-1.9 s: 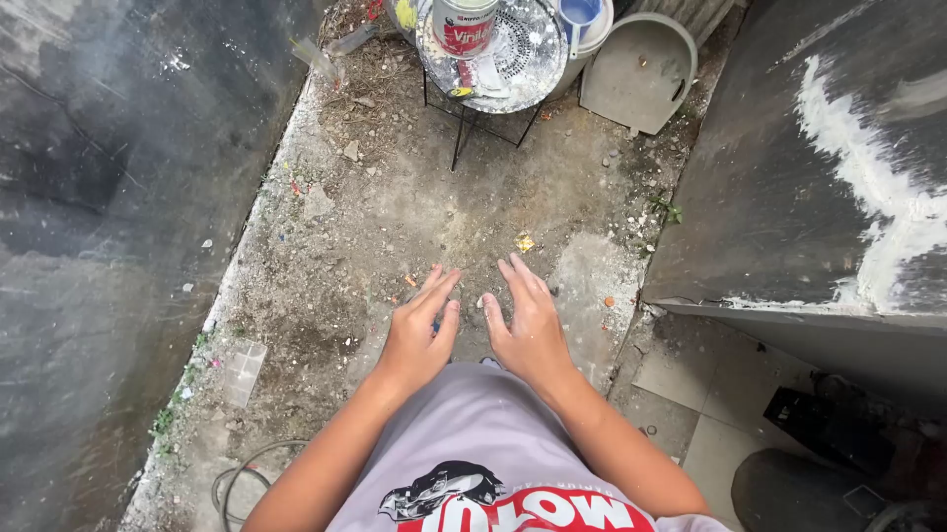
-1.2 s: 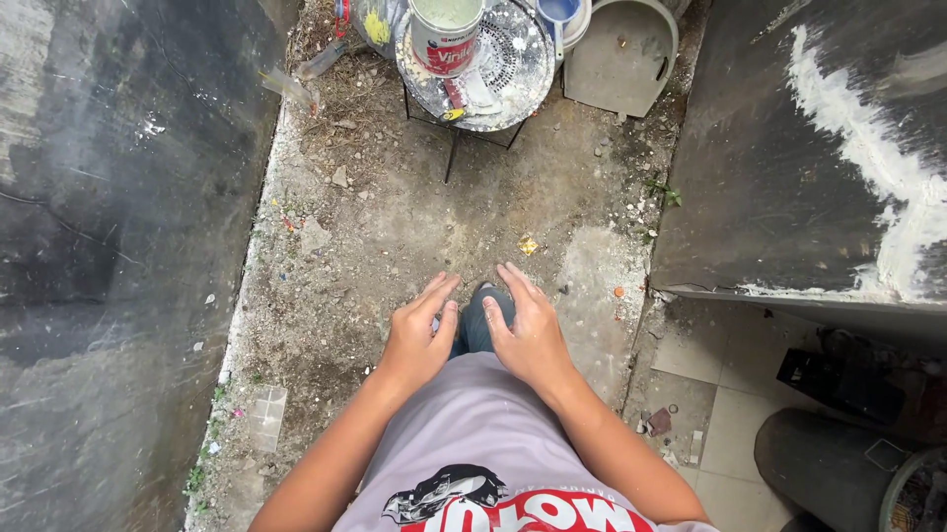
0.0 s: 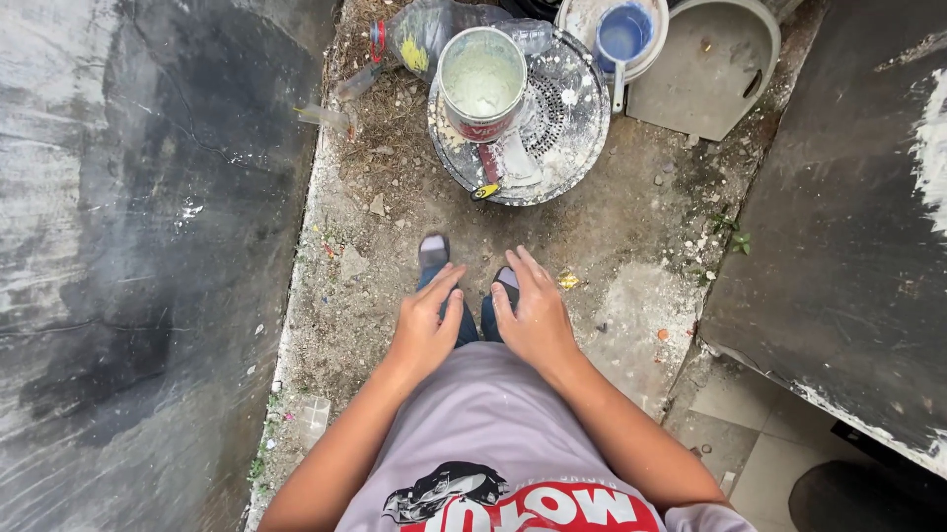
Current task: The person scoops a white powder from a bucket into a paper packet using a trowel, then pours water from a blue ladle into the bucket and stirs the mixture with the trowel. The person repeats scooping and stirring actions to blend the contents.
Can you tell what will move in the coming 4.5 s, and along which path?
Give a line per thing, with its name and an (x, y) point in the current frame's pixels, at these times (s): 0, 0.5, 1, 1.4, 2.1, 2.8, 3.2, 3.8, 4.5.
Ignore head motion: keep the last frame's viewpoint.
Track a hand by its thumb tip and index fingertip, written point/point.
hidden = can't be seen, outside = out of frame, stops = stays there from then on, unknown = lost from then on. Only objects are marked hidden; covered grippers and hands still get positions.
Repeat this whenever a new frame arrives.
wide scraper with maroon handle: (500, 160) (500, 160) (500, 160) (500, 160) (500, 160) (537, 140) (537, 142) (508, 152) (437, 134)
putty knife with yellow and black handle: (505, 180) (505, 180) (505, 180) (505, 180) (521, 188) (522, 191) (526, 196) (521, 205) (507, 199)
left hand: (458, 294)/(463, 269) (462, 227)/(473, 209) (470, 202)/(481, 188) (476, 212)/(478, 209) (486, 207)/(479, 209) (489, 209)/(475, 209) (489, 217)/(481, 220) (469, 240)/(469, 237) (435, 226)/(438, 220)
right hand: (497, 287)/(511, 252) (507, 231)/(531, 203) (503, 212)/(525, 195) (499, 224)/(508, 225) (482, 218)/(487, 237) (483, 225)/(488, 238) (486, 230)/(499, 243) (480, 249)/(496, 258) (498, 248)/(512, 247)

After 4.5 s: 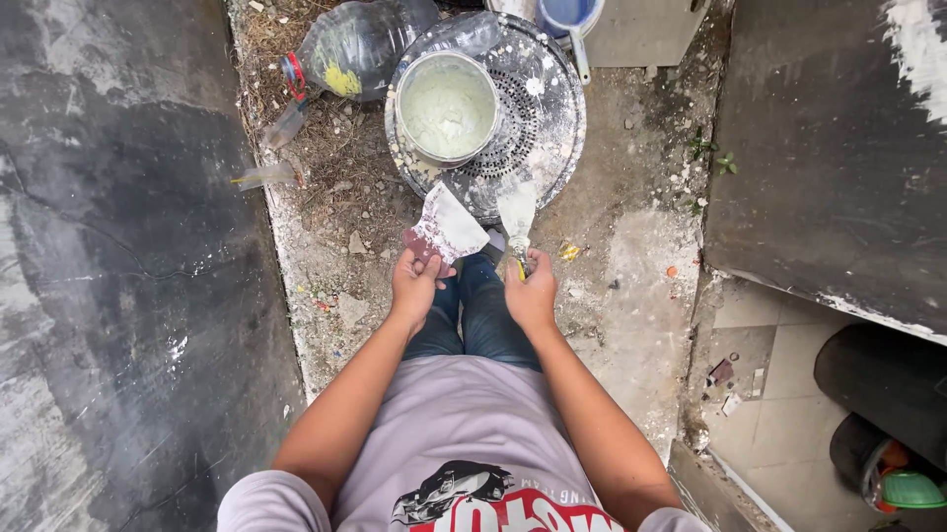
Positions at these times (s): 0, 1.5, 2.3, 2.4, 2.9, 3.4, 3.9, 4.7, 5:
wide scraper with maroon handle: (442, 231) (413, 101) (408, 25) (400, 34) (387, 28) (392, 19) (401, 25) stops
putty knife with yellow and black handle: (519, 236) (471, 125) (453, 92) (446, 92) (432, 95) (420, 97) (437, 94) (445, 76) (449, 84)
left hand: (437, 258)/(438, 249) (408, 153)/(404, 154) (407, 73)/(407, 67) (405, 73)/(403, 66) (397, 82)/(394, 82) (397, 78)/(396, 81) (398, 83)/(397, 88) stops
right hand: (510, 261)/(523, 253) (480, 159)/(490, 155) (459, 133)/(470, 130) (455, 130)/(464, 128) (443, 145)/(441, 144) (439, 145)/(437, 143) (452, 140)/(457, 135) (478, 127)/(470, 125) (453, 142)/(455, 140)

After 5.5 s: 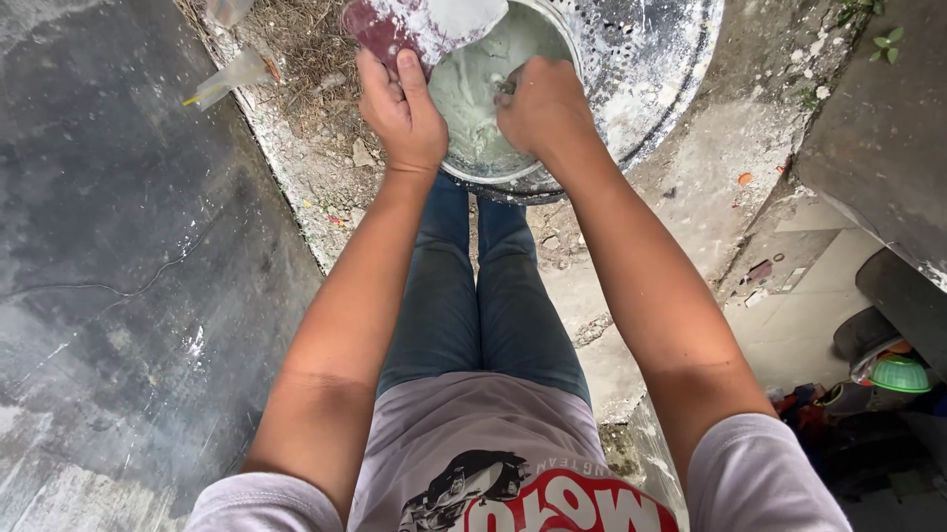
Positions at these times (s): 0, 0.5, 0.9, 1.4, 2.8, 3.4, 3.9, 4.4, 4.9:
wide scraper with maroon handle: (420, 22) (431, 9) (428, 6) outside outside (412, 1) (356, 15) (486, 113) (511, 168)
putty knife with yellow and black handle: (502, 89) (483, 110) hidden hidden (456, 101) (474, 99) (537, 101) (607, 173) (587, 235)
left hand: (403, 54)/(403, 46) (410, 51)/(407, 43) (408, 53)/(407, 55) (395, 48)/(392, 43) (389, 46)/(388, 39) (392, 45)/(396, 44) (335, 66)/(336, 43) (437, 125)/(451, 121) (458, 148)/(479, 149)
right hand: (502, 100)/(518, 94) (504, 130)/(499, 122) (504, 105)/(508, 90) (492, 87)/(496, 75) (489, 116)/(492, 114) (493, 115)/(483, 85) (582, 114)/(567, 92) (615, 221)/(636, 191) (594, 263)/(607, 248)

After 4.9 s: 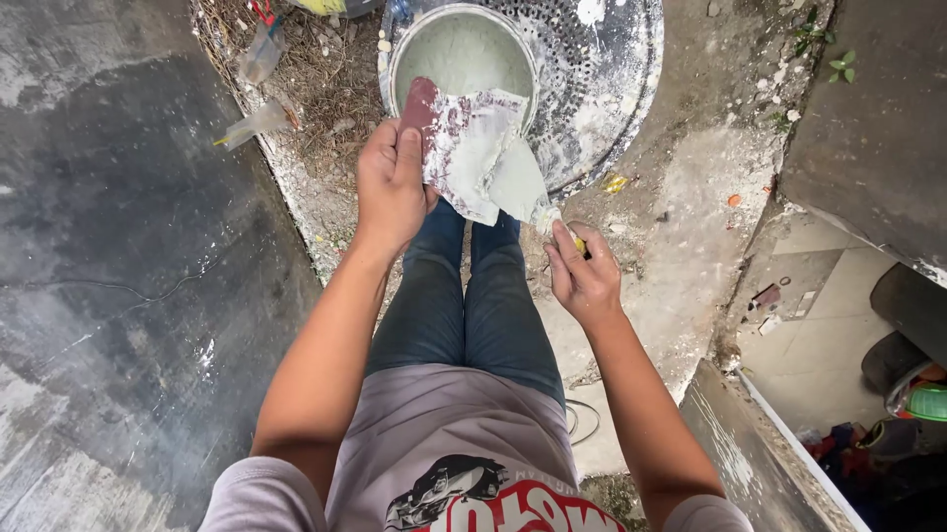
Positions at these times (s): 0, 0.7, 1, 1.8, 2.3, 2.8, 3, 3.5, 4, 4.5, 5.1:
wide scraper with maroon handle: (460, 145) (445, 148) (435, 143) (429, 130) (438, 140) (465, 149) (483, 171) (517, 169) (522, 140) (512, 133) (520, 120)
putty knife with yellow and black handle: (540, 213) (522, 276) (525, 290) (545, 269) (564, 220) (605, 155) (619, 158) (623, 92) (609, 46) (593, 97) (593, 97)
left hand: (414, 128)/(433, 131) (393, 134)/(416, 138) (384, 134)/(406, 136) (400, 159)/(414, 158) (423, 173)/(425, 166) (462, 190)/(470, 188) (482, 204)/(488, 203) (518, 206)/(519, 201) (522, 175)/(522, 166) (515, 167)/(515, 158) (523, 154)/(524, 146)
right hand: (551, 241)/(556, 220) (529, 247)/(539, 226) (546, 248)/(559, 225) (544, 224)/(533, 204) (539, 205)/(524, 199) (536, 194)/(527, 180) (548, 198)/(543, 186) (541, 189)/(540, 174) (539, 167)/(540, 160) (533, 160)/(539, 152) (585, 110)/(584, 103)

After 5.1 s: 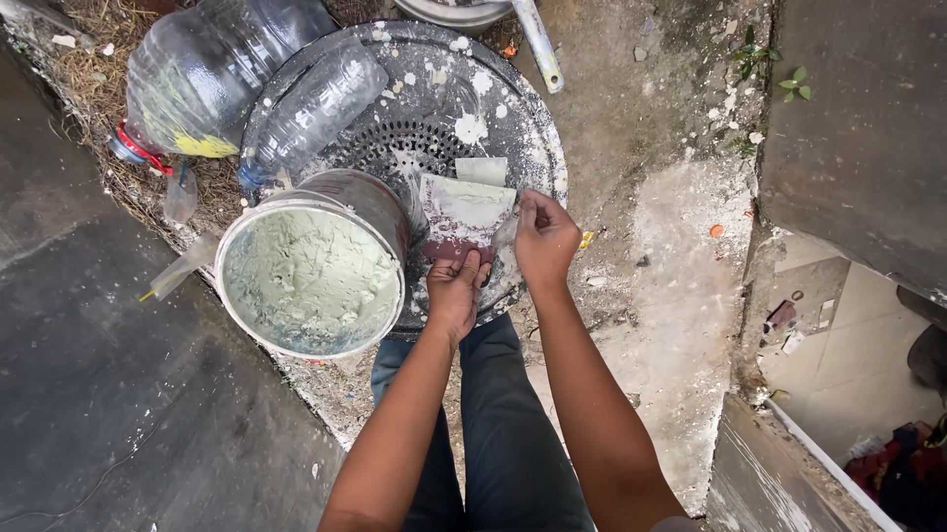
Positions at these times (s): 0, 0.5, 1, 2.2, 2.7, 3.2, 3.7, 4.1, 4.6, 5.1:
wide scraper with maroon handle: (463, 219) (465, 175) (466, 152) (450, 133) (444, 153) (471, 215) (486, 304) (416, 363) (390, 380) (367, 380)
blue plastic water ladle: (530, 30) (530, 30) (530, 30) outside (511, 62) (595, 238) outside hidden hidden hidden
left hand: (475, 254)/(474, 245) (481, 214)/(480, 206) (485, 186)/(482, 177) (472, 171)/(471, 165) (467, 191)/(466, 183) (492, 253)/(491, 246) (502, 348)/(506, 346) (443, 406)/(446, 394) (422, 415)/(433, 409) (403, 412)/(408, 404)
right hand: (528, 202)/(525, 194) (522, 167)/(522, 156) (523, 126)/(527, 117) (492, 81)/(509, 87) (512, 131)/(527, 136) (552, 222)/(552, 231) (583, 324)/(584, 317) (539, 375)/(544, 362) (505, 397)/(511, 377) (474, 384)/(482, 368)

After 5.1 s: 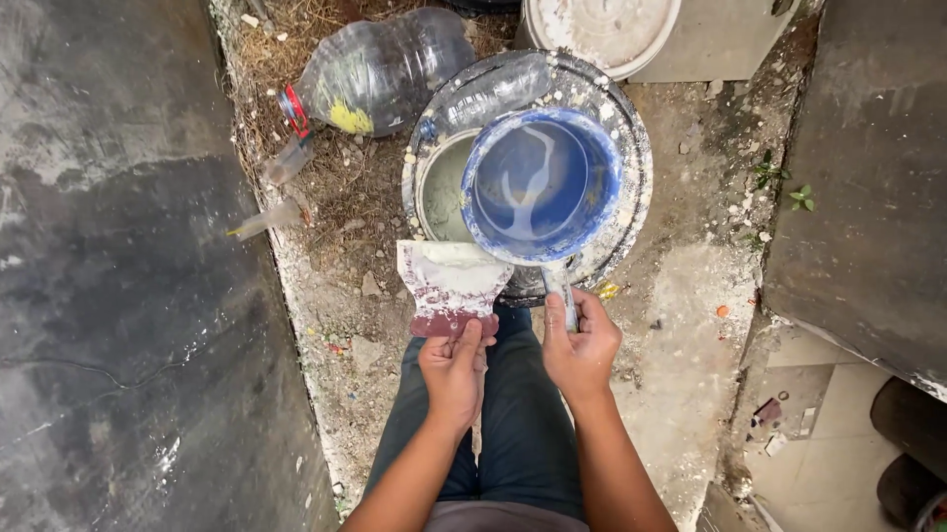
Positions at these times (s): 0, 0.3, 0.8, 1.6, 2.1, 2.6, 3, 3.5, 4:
wide scraper with maroon handle: (453, 287) (426, 286) (418, 298) (423, 307) (428, 310) (438, 307) (447, 310) (443, 313) (439, 314)
blue plastic water ladle: (542, 189) (533, 178) (535, 174) (509, 189) (492, 192) (548, 181) (562, 185) (523, 193) (519, 193)
left hand: (475, 322)/(479, 318) (450, 323)/(453, 317) (439, 330)/(440, 322) (444, 341)/(444, 338) (447, 345)/(450, 342) (455, 342)/(459, 335) (464, 344)/(468, 339) (459, 347)/(463, 339) (456, 347)/(460, 340)
right hand: (553, 298)/(558, 292) (545, 288)/(555, 280) (544, 277)/(557, 272) (535, 281)/(557, 274) (526, 282)/(549, 272) (557, 292)/(564, 286) (572, 292)/(585, 286) (555, 289)/(575, 281) (551, 288)/(571, 279)

